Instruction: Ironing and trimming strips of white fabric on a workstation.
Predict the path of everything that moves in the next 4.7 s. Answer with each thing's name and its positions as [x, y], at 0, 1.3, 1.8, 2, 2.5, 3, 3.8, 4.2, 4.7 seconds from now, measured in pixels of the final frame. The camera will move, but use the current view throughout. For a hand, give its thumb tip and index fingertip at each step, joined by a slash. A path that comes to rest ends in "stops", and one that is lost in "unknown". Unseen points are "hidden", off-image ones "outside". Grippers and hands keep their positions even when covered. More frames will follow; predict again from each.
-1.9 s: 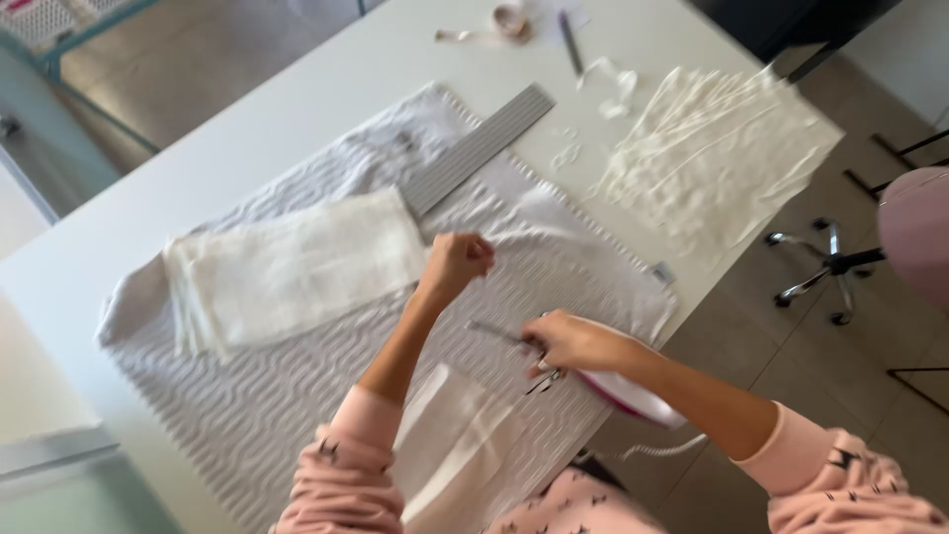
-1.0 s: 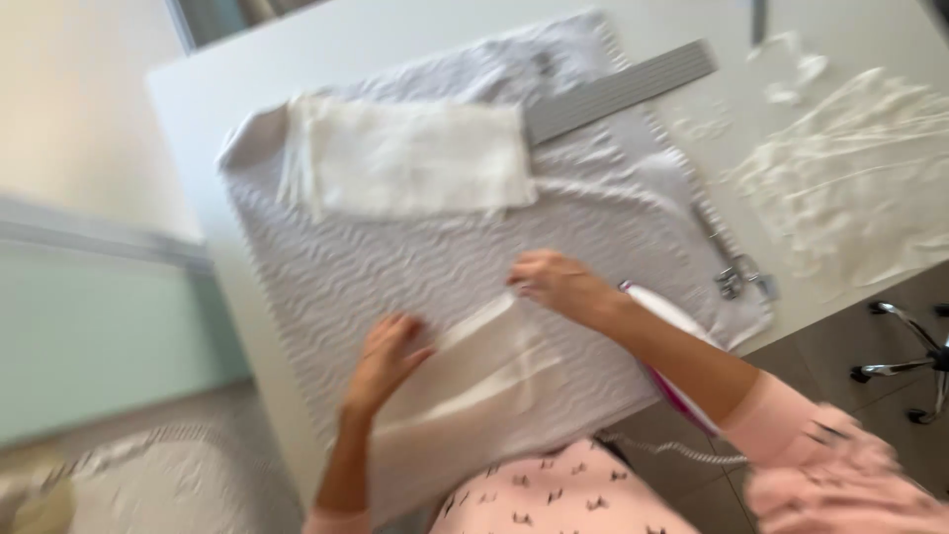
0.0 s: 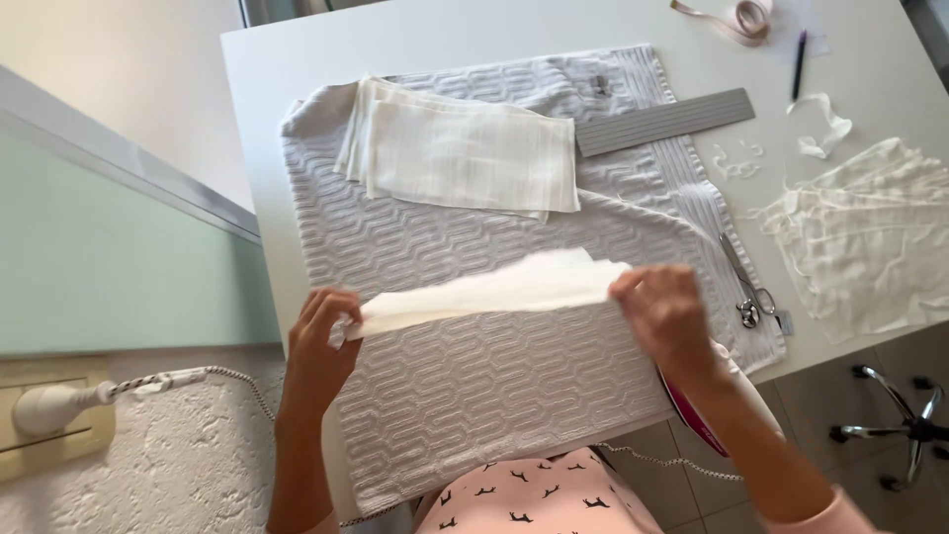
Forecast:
white and magenta iron: [719, 400] [558, 379] [561, 344] [579, 325] [526, 342] [421, 361] [449, 388] [504, 339] [525, 329]
white fabric strip: [486, 292] [479, 347] [471, 348] [483, 345] stops
left hand: [364, 316]/[364, 322] [381, 372]/[375, 371] [496, 349]/[505, 322] [515, 326]/[519, 292] [451, 350]/[430, 311] [326, 418]/[281, 395] [375, 395]/[342, 364] [440, 350]/[422, 313] [436, 347]/[418, 311]
right hand: [616, 282]/[627, 284] [555, 381]/[565, 373] [542, 336]/[572, 341] [571, 310]/[594, 324] [517, 338]/[534, 344] [404, 363]/[427, 350] [437, 396]/[466, 375] [490, 334]/[514, 330] [514, 317]/[538, 336]

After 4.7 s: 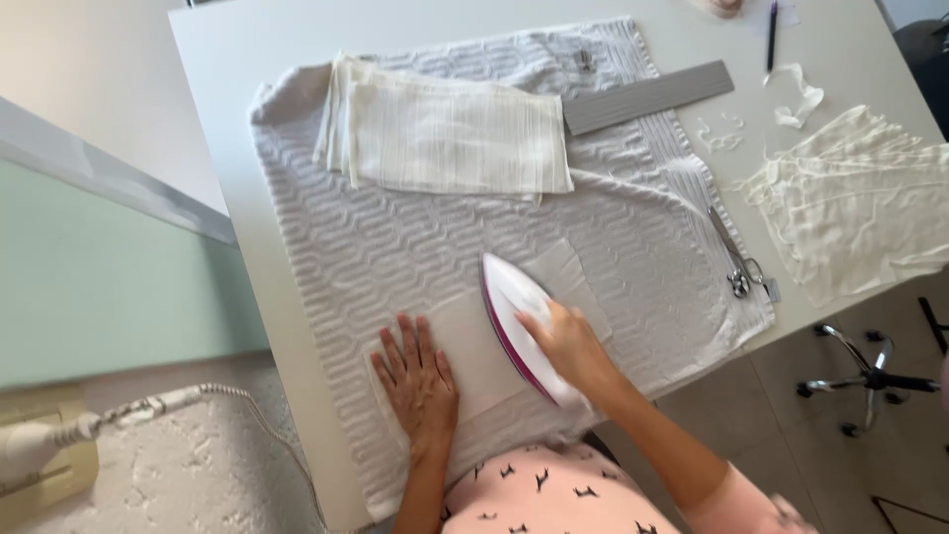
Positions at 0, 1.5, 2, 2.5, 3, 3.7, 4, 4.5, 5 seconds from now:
white and magenta iron: [531, 328] [434, 371] [572, 323] [710, 297] stops
white fabric strip: [482, 350] [482, 350] [482, 350] [482, 350] [509, 343] [498, 336] [520, 340] [520, 340] [536, 357]
left hand: [438, 354]/[418, 318] [331, 443]/[287, 402] [440, 354]/[411, 319] [423, 348]/[404, 334] [415, 330]/[405, 329] [404, 348]/[386, 342] [502, 353]/[487, 313] [608, 281]/[626, 246] [627, 331]/[632, 319]
right hand: [521, 317]/[544, 334] [414, 374]/[440, 359] [568, 314]/[579, 319] [627, 260]/[628, 226] [576, 256]/[578, 246] [545, 319]/[551, 276] [549, 309]/[557, 262] [606, 337]/[627, 325] [621, 337]/[636, 333]

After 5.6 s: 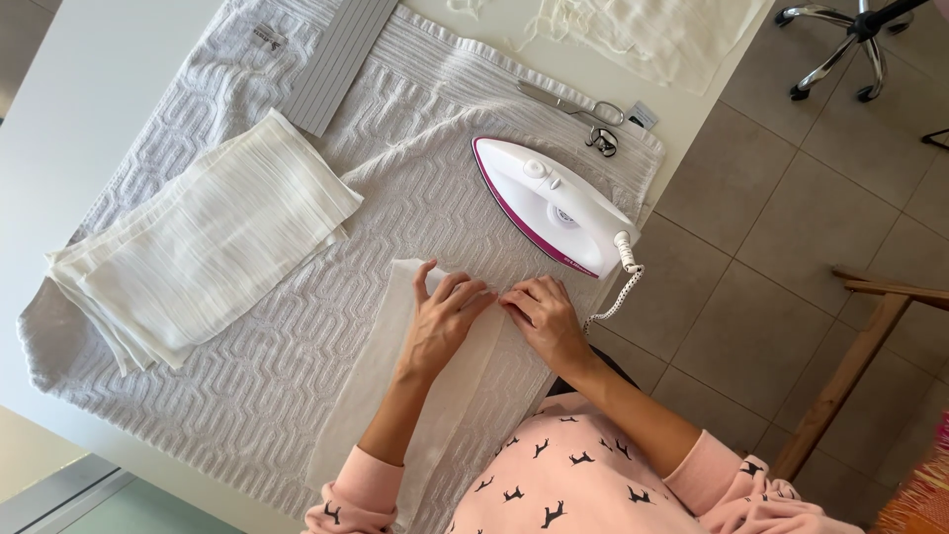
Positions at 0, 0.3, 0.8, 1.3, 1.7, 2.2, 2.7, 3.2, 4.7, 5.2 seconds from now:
white and magenta iron: [552, 206] [552, 206] [542, 205] [580, 322] [570, 321] [559, 315] [542, 309] [539, 307] [454, 274] [506, 299]
left hand: [486, 297]/[491, 297] [476, 313]/[492, 302] [460, 317]/[489, 300] [457, 312]/[485, 298] [431, 289]/[455, 278] [403, 264]/[412, 257] [392, 263]/[402, 262] [389, 265]/[390, 261] [347, 300]/[329, 261] [398, 298]/[365, 255]
right hand: [502, 302]/[502, 302] [505, 301]/[502, 302] [542, 219]/[558, 180] [580, 345]/[602, 330] [558, 345]/[587, 334] [547, 337]/[576, 324] [526, 328]/[558, 315] [522, 328]/[552, 316] [431, 291]/[465, 273] [485, 317]/[518, 303]

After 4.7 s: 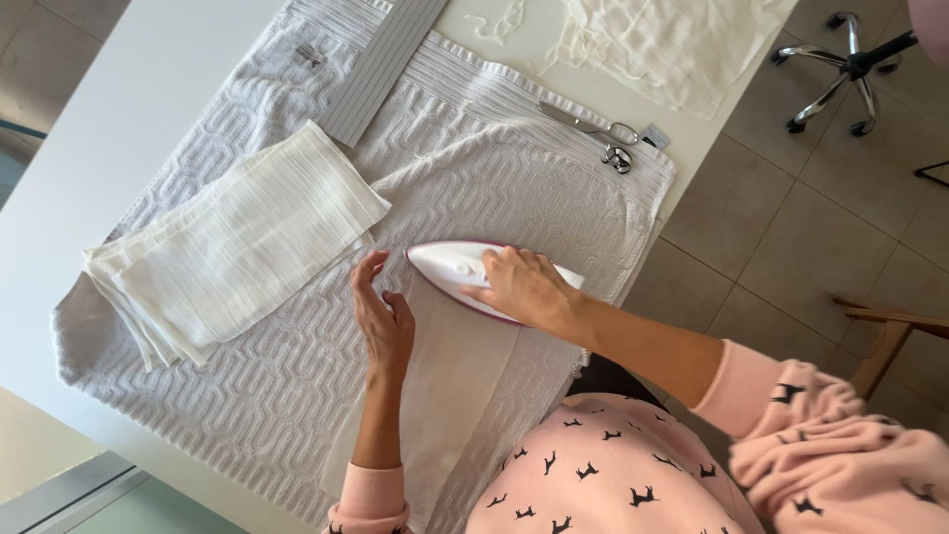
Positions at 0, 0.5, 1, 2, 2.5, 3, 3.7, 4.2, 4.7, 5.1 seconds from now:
white and magenta iron: [485, 277] [534, 303] [569, 320] [486, 275] [571, 310] [598, 237] [606, 232] stops
white fabric strip: [430, 392] [430, 392] [430, 392] [430, 392] [430, 392] [438, 386] [417, 344] [425, 267] [417, 259] [424, 270]
left hand: [385, 294]/[374, 253] [435, 294]/[406, 250] [435, 292]/[406, 250] [413, 300]/[365, 269] [452, 292]/[441, 251] [490, 312]/[481, 271] [426, 235]/[423, 231] [382, 211]/[361, 188] [493, 355]/[499, 335] [465, 385]/[467, 375]
right hand: [467, 289]/[498, 274] [517, 316]/[548, 306] [557, 331]/[581, 322] [463, 286]/[497, 274] [557, 322]/[585, 312] [559, 249]/[588, 210] [457, 424]/[439, 393] [527, 313]/[526, 284] [536, 325]/[526, 328] [539, 333]/[530, 329]

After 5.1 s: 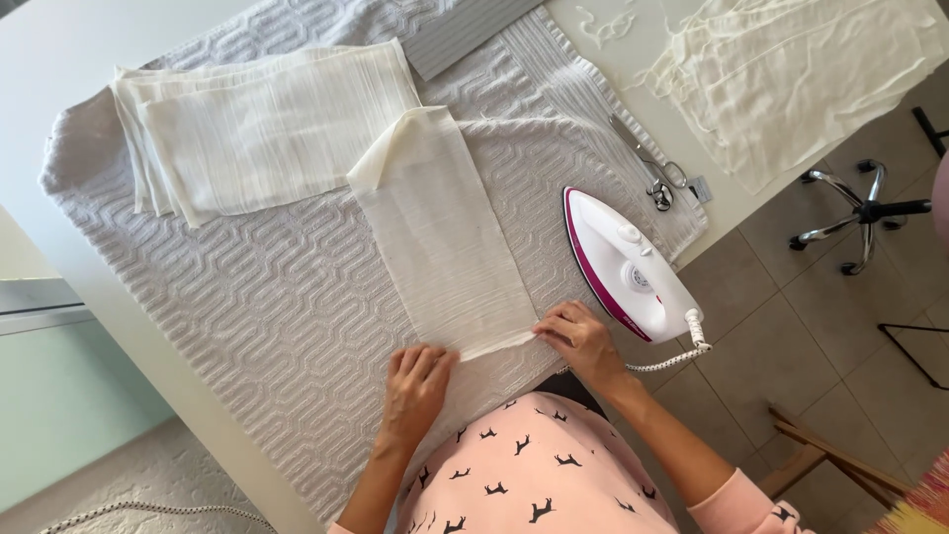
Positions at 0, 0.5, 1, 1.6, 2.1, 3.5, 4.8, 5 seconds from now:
white and magenta iron: [626, 266] [626, 266] [626, 266] [621, 262] [628, 351] [646, 327] [592, 331] [585, 331]
left hand: [449, 360]/[456, 352] [520, 346]/[533, 342] [518, 344]/[537, 332] [514, 348]/[534, 333] [513, 350]/[533, 336] [525, 350]/[515, 348] [457, 375]/[450, 377] [456, 374]/[447, 380]
right hand: [539, 337]/[534, 330] [541, 328]/[548, 324] [542, 326]/[549, 325] [621, 263]/[648, 238] [616, 381]/[635, 361] [650, 369]/[662, 344] [590, 373]/[601, 346] [581, 374]/[593, 347]

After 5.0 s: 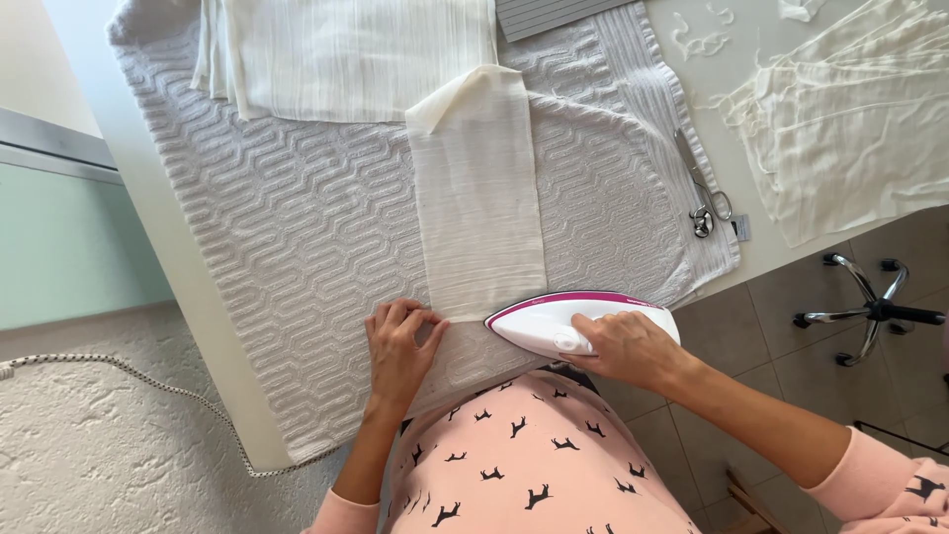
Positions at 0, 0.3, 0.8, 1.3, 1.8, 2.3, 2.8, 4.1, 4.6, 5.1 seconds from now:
white and magenta iron: [578, 326] [562, 326] [530, 327] [545, 330] [606, 331] [601, 330] [511, 331] [587, 334] [534, 335] [496, 333]
left hand: [448, 322]/[437, 326] [447, 323]/[437, 330] [410, 332]/[407, 317] [452, 359]/[445, 354] [448, 357]/[451, 353] [452, 360]/[456, 354] [404, 366]/[395, 356] [442, 362]/[434, 339] [422, 358]/[407, 333] [364, 359]/[337, 336]
right hand: [569, 358]/[587, 335] [552, 356]/[569, 334] [517, 358]/[530, 337] [532, 363]/[551, 337] [604, 355]/[614, 330] [588, 355]/[605, 330] [493, 357]/[517, 342] [583, 356]/[593, 331] [503, 371]/[542, 348] [462, 367]/[495, 342]

